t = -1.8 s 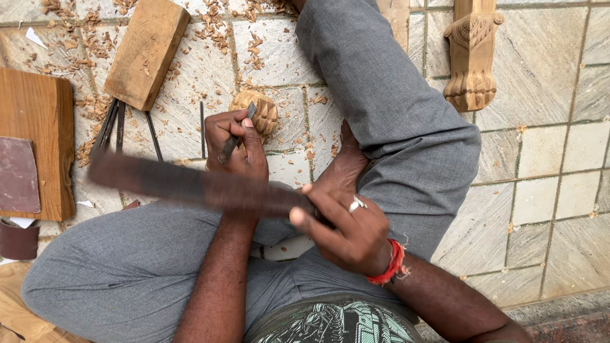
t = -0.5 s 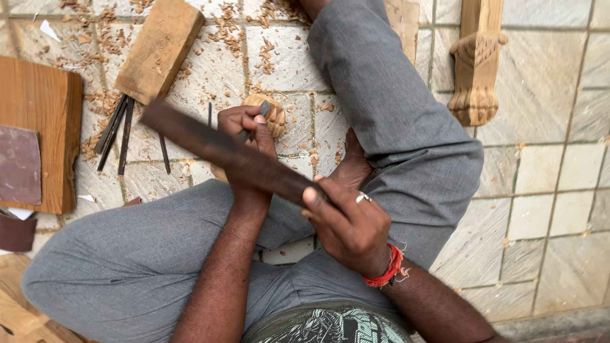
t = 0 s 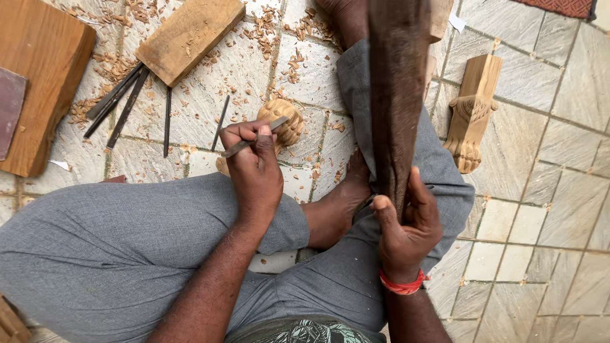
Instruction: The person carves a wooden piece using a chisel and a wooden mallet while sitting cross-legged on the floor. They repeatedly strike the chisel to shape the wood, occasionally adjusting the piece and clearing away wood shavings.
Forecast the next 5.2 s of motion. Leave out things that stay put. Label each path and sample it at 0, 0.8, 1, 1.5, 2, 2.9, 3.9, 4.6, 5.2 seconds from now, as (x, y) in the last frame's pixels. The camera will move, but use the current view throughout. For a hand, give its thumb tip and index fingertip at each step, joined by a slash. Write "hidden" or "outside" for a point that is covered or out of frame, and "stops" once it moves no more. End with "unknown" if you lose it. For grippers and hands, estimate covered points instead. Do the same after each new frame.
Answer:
dark wooden mallet: (397, 100) (223, 186) (243, 169) (231, 182) (262, 162) (256, 167) (334, 122) (320, 130) (265, 163)
flat steel chisel: (254, 137) (266, 138) (273, 134) (274, 135) (283, 131) (294, 129) (254, 122) (255, 122) (275, 129)
left hand: (266, 130)/(258, 136) (278, 131)/(270, 138) (281, 133)/(272, 135) (287, 130)/(277, 139) (290, 130)/(284, 137) (307, 126)/(296, 132) (274, 116)/(269, 115) (273, 118)/(269, 114) (284, 124)/(285, 122)
right hand: (383, 200)/(414, 172) (306, 245)/(306, 230) (309, 239)/(317, 218) (314, 245)/(315, 231) (326, 230)/(327, 209) (322, 235)/(343, 218) (333, 189)/(348, 155) (323, 177)/(323, 155) (315, 231)/(315, 215)

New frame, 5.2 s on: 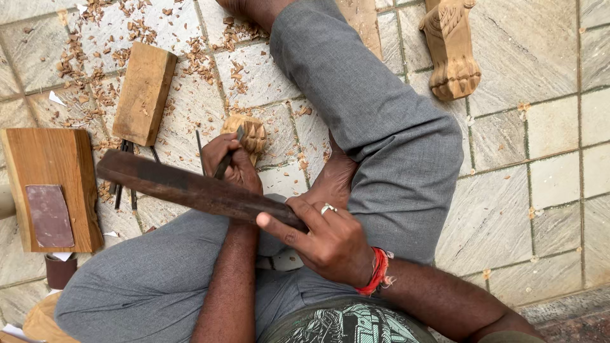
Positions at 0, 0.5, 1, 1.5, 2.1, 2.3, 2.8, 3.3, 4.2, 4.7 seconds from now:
dark wooden mallet: (202, 191) (192, 197) (203, 185) (205, 176) (189, 204) (205, 174) (310, 110) (260, 95) (264, 92) (264, 92)
flat steel chisel: (230, 152) (223, 150) (223, 147) (226, 140) (215, 147) (221, 142) (173, 153) (220, 142) (295, 125) (279, 131)
carved wooden lion paw leg: (245, 137) (245, 137) (245, 137) (245, 137) (245, 137) (245, 137) (245, 137) (245, 137) (238, 139) (260, 140)
left hand: (236, 145)/(236, 143) (230, 141)/(232, 138) (228, 141)/(230, 137) (231, 137)/(230, 134) (224, 137)/(223, 133) (226, 137)/(224, 133) (181, 139)/(174, 137) (248, 186)/(252, 178) (257, 152)/(220, 155) (278, 162)/(238, 155)
right hand: (286, 230)/(260, 219) (291, 228)/(269, 220) (291, 221)/(268, 210) (292, 217)/(275, 204) (291, 228)/(270, 221) (289, 221)/(271, 201) (321, 175)/(338, 136) (278, 147)/(286, 132) (298, 136)/(300, 120) (282, 138)/(284, 127)

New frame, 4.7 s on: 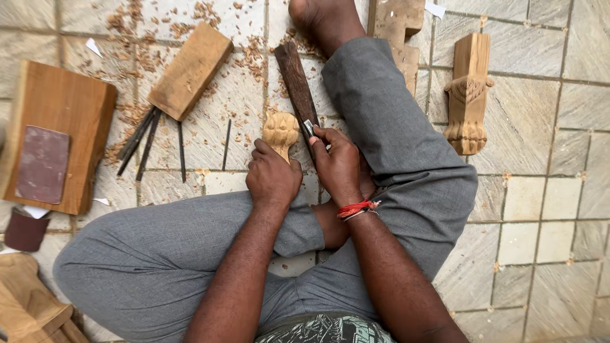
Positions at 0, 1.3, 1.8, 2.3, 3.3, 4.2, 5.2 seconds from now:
left hand: (293, 161)/(256, 145) (306, 139)/(265, 115) (305, 138)/(266, 116) (307, 137)/(268, 119) (307, 131)/(267, 123) (307, 133)/(268, 125) (307, 137)/(264, 120)

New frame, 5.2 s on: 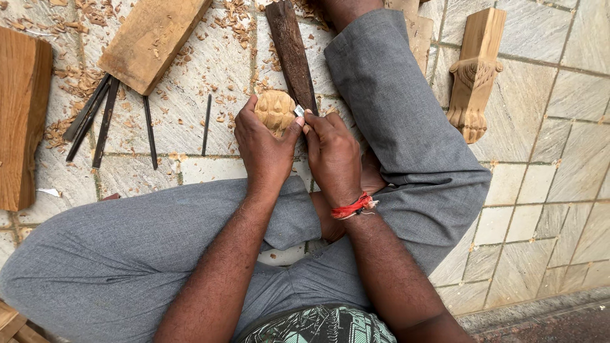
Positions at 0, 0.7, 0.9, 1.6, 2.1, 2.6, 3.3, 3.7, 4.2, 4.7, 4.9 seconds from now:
flat steel chisel: (300, 113) (299, 114) (299, 114) (299, 110) (296, 114) (299, 119) (320, 99) (354, 101) (386, 100) (353, 127) (314, 158)
carved wooden lion paw leg: (274, 113) (278, 112) (280, 114) (279, 112) (276, 112) (282, 113) (276, 117) (266, 100) (242, 96) (272, 111) (258, 123)
left hand: (301, 121)/(253, 97) (301, 121)/(255, 99) (301, 121)/(254, 99) (302, 121)/(254, 98) (299, 118)/(253, 100) (301, 121)/(254, 101) (287, 123)/(254, 102) (292, 139)/(254, 83) (267, 128)/(241, 106) (289, 153)/(275, 123) (307, 168)/(310, 151)
right hand: (308, 128)/(308, 117) (307, 125)/(306, 113) (307, 123)/(306, 113) (306, 123)/(307, 111) (303, 123)/(305, 112) (302, 123)/(303, 111) (321, 110)/(323, 94) (351, 96)/(343, 76) (385, 83)/(378, 66) (349, 129)/(344, 116) (324, 151)/(328, 148)

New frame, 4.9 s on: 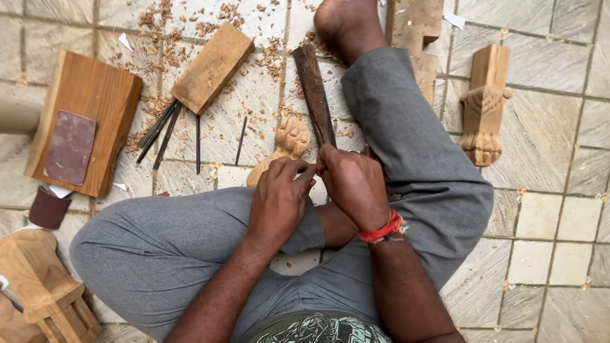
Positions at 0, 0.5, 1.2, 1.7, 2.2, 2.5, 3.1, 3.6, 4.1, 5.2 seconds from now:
dark wooden mallet: (315, 101) (315, 101) (315, 101) (315, 101) (315, 101) (315, 101) (315, 101) (315, 101) (315, 101) (337, 102)
flat steel chisel: (313, 170) (285, 142) (256, 77) (204, 126) stops
slim black chisel: (156, 135) (156, 135) (156, 135) (156, 135) (156, 135) (156, 135) (140, 131) (150, 123) (156, 143) (231, 101)
flat dark iron chisel: (168, 136) (168, 136) (168, 136) (168, 136) (168, 136) (168, 136) (168, 136) (156, 123) (168, 143) (168, 143)
left hand: (309, 182)/(312, 166) (278, 156)/(278, 151) (263, 103)/(256, 99) (204, 140)/(204, 139) (177, 156)/(169, 162) (180, 156)/(170, 161) (127, 139)/(119, 140) (155, 148)/(129, 140) (166, 152)/(149, 161) (249, 109)/(234, 96)
right hand: (324, 166)/(328, 164) (329, 129)/(343, 103) (307, 162)/(323, 119) (312, 159)/(329, 112) (309, 150)/(328, 108) (306, 155)/(320, 113) (310, 147)/(325, 118) (306, 158)/(329, 106) (306, 156)/(330, 107) (321, 141)/(335, 126)

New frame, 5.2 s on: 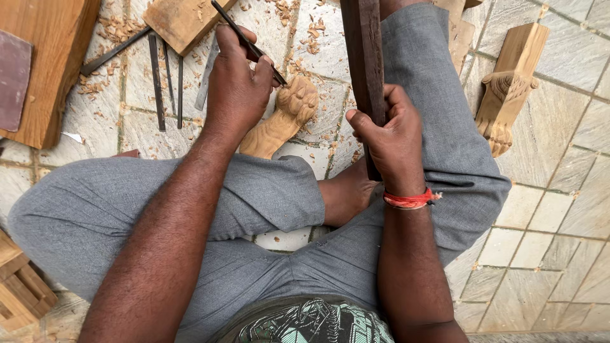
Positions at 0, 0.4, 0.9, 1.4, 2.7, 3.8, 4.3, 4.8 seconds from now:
dark wooden mallet: (366, 67) (343, 38) (306, 45) (333, 62) hidden hidden (331, 70) (247, 61)
slim black chisel: (249, 43) (224, 42) (219, 62) (212, 71) (232, 89) (237, 91) (244, 90) (285, 87)
left hand: (263, 58)/(246, 38) (253, 54)/(237, 38) (252, 53)/(238, 35) (250, 49)/(229, 28) (247, 52)/(246, 55) (247, 75)/(238, 60) (246, 75)/(239, 65) (253, 67)/(248, 63)
right hand: (349, 111)/(365, 95) (330, 78)/(355, 3) (321, 97)/(339, 18) (335, 101)/(353, 28) unknown

